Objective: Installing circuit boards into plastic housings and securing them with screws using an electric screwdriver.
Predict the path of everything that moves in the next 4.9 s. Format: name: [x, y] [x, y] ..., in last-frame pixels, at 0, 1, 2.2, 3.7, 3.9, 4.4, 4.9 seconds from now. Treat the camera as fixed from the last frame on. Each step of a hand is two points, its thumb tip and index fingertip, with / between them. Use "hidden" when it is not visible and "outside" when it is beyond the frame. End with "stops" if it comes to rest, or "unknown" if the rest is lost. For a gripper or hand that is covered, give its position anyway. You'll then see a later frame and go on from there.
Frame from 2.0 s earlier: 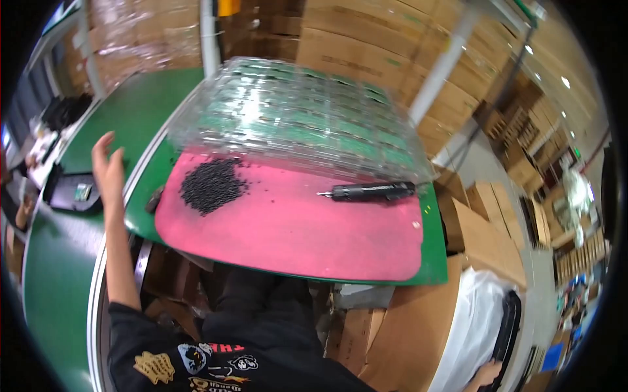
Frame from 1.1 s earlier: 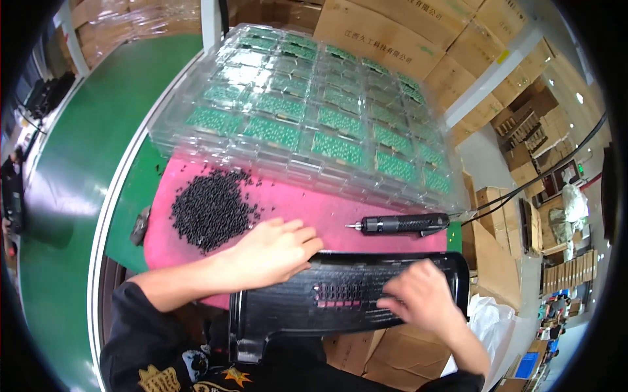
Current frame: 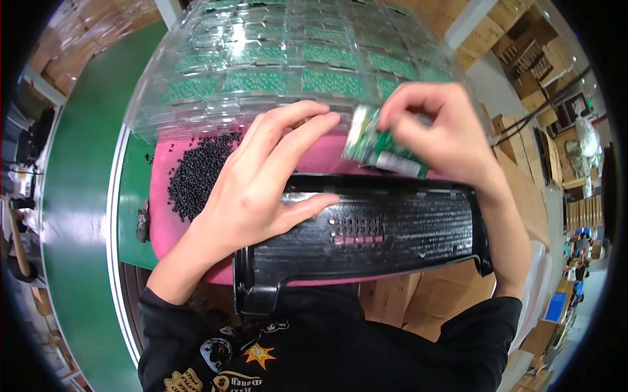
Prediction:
green circuit board: [385, 145] [365, 234] [353, 236] stops
black electric screwdriver: [426, 155] [426, 155] [433, 154] [470, 244] [458, 245] [444, 244] [449, 261]
left hand: [333, 192]/[334, 125] [324, 247]/[337, 210] [252, 169]/[253, 154] [322, 200]/[326, 188] [342, 230]/[346, 216] [350, 239]/[350, 209] [338, 215]/[340, 206]
right hand: [390, 118]/[384, 120] [392, 249]/[398, 215] [479, 150]/[476, 138] [571, 264]/[559, 187] [565, 266]/[553, 189] [547, 268]/[526, 186] [536, 318]/[537, 207]

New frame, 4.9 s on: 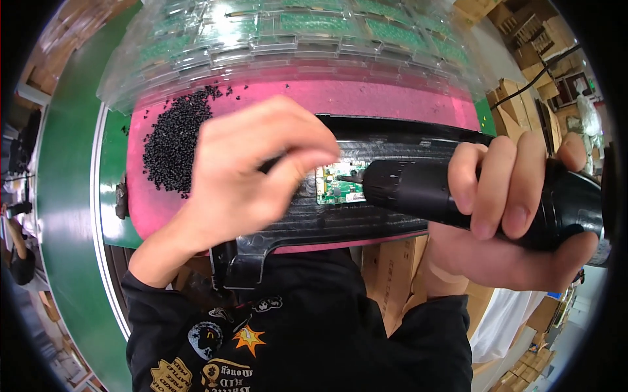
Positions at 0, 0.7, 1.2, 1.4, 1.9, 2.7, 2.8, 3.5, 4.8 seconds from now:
green circuit board: [343, 183] [359, 182] [358, 181] [350, 182] stops
black electric screwdriver: [476, 196] [483, 146] [473, 129] [473, 154] [447, 162] [416, 122] [414, 125] [437, 149] [408, 190]
left hand: [322, 158]/[322, 145] [327, 205]/[321, 181] [324, 207]/[325, 179] [322, 202]/[312, 180] [332, 188]/[320, 164] [309, 141]/[297, 137] [309, 140]/[298, 135] [324, 176]/[320, 160] [313, 151]/[302, 147]
right hand: [583, 283]/[574, 123] [531, 131]/[482, 81] [496, 118]/[451, 81] [560, 146]/[508, 92] [583, 162]/[540, 98] [469, 98]/[390, 69] [464, 103]/[387, 71] [569, 129]/[504, 73] [497, 227]/[434, 140]

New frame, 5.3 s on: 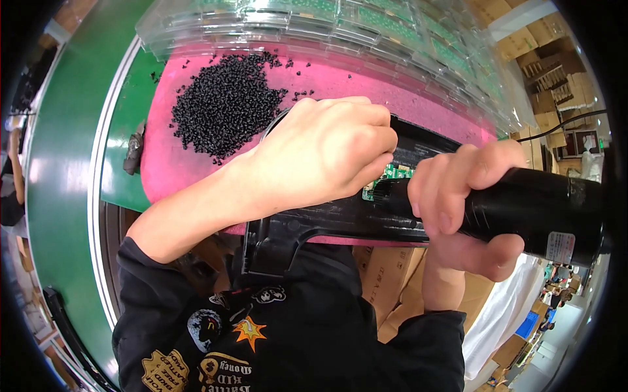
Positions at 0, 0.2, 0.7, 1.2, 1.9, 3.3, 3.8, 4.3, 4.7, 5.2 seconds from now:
black plastic housing: [368, 211] [368, 211] [368, 211] [368, 211] [386, 193] [47, 109] hidden hidden hidden hidden
black plastic housing: hidden hidden hidden hidden hidden hidden hidden hidden [481, 317] [479, 292]
green circuit board: [389, 178] [389, 178] [389, 178] [397, 187] [398, 188] hidden hidden hidden hidden hidden
black electric screwdriver: [491, 208] [497, 218] [514, 233] [516, 211] [497, 164] [480, 130] stops
white foam sheet: [502, 309] [502, 309] [502, 309] [502, 309] [502, 309] [502, 309] [520, 321] [497, 315] [508, 317] [508, 317]
left hand: [378, 156]/[373, 144] [369, 181]/[370, 167] [385, 195]/[400, 165] [356, 199]/[382, 164] [347, 130]/[366, 99] [47, 190]/[46, 161] unknown
right hand: [518, 282]/[484, 164] [557, 287]/[543, 185] [565, 304]/[572, 219] [556, 224]/[529, 172] [544, 141]/[527, 132] unknown

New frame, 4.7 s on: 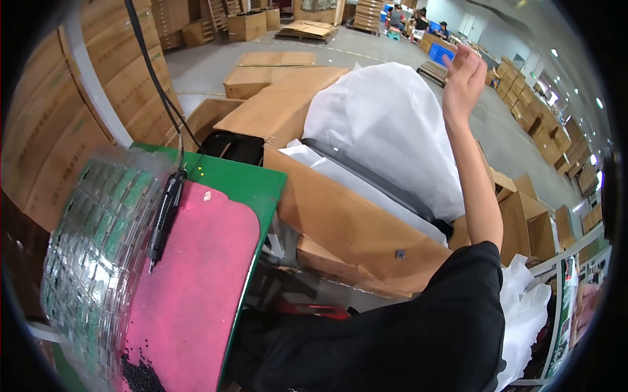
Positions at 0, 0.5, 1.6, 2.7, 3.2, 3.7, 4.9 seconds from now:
black plastic housing: [378, 183] [362, 169] [288, 216] [210, 311] [210, 312] [207, 320] [219, 313]
green circuit board: hidden hidden hidden hidden hidden [51, 261] [151, 323]
left hand: outside outside [297, 333]/[239, 319] [160, 352]/[148, 338] [162, 351]/[155, 352] [156, 350]/[149, 349] [166, 357]/[131, 333]
right hand: [467, 61]/[456, 57] [359, 174]/[373, 172] [334, 132]/[301, 114] [412, 329]/[403, 336] [71, 291]/[57, 291] [64, 277]/[58, 269] [181, 309]/[145, 286]

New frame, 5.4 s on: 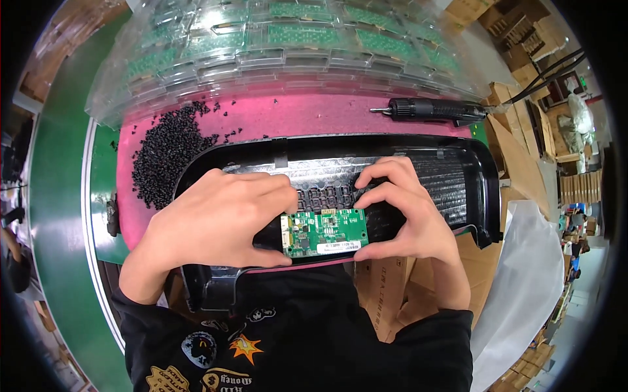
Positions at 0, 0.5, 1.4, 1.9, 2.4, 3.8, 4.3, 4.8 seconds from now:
green circuit board: [325, 232] [321, 204] stops
black electric screwdriver: [434, 111] [434, 111] [434, 111] [446, 99] [459, 79] [454, 240] [446, 269] [433, 267]
small black screws: hidden hidden hidden hidden hidden [296, 198] [278, 206] [283, 200]
left hand: [279, 253]/[284, 212] [280, 229]/[285, 184] [200, 127]/[192, 105] [176, 141]/[176, 127] [204, 118]/[206, 105] [277, 187]/[271, 176] [292, 182]/[289, 193] [292, 180]/[294, 193]
right hand: [361, 253]/[362, 206] [357, 223]/[359, 177] [458, 143]/[466, 118] [485, 99]/[498, 93] [505, 55]/[476, 42] unknown

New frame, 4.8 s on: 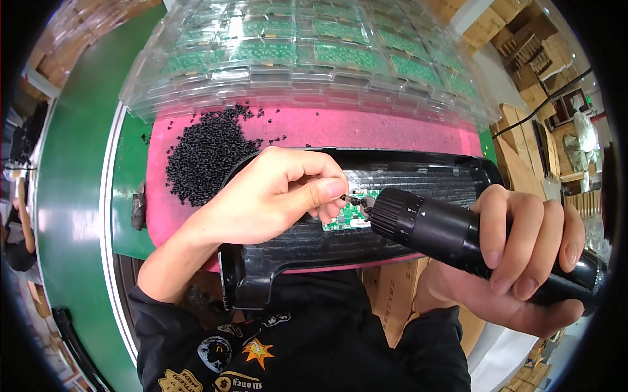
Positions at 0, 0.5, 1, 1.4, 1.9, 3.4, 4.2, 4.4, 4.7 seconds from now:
black electric screwdriver: [476, 242] [496, 195] [486, 189] [482, 160] [452, 222] [448, 196] [452, 211] [449, 223] [431, 229]
small black screws: [349, 199] hidden hidden hidden [342, 206] [335, 199] hidden hidden hidden
left hand: [341, 185]/[340, 198] [332, 222]/[330, 211] [327, 220]/[323, 211] [325, 219]/[320, 211] [330, 217]/[331, 201] [331, 201]/[326, 186] [320, 206]/[326, 196] [316, 185]/[318, 181] [330, 176]/[311, 177]
right hand: [562, 327]/[567, 258] [551, 202]/[500, 155] [526, 191]/[476, 151] [491, 160]/[447, 130] [561, 295]/[548, 214] [557, 206]/[494, 145] [557, 215]/[493, 155] [540, 242]/[462, 176] [483, 266]/[423, 190]

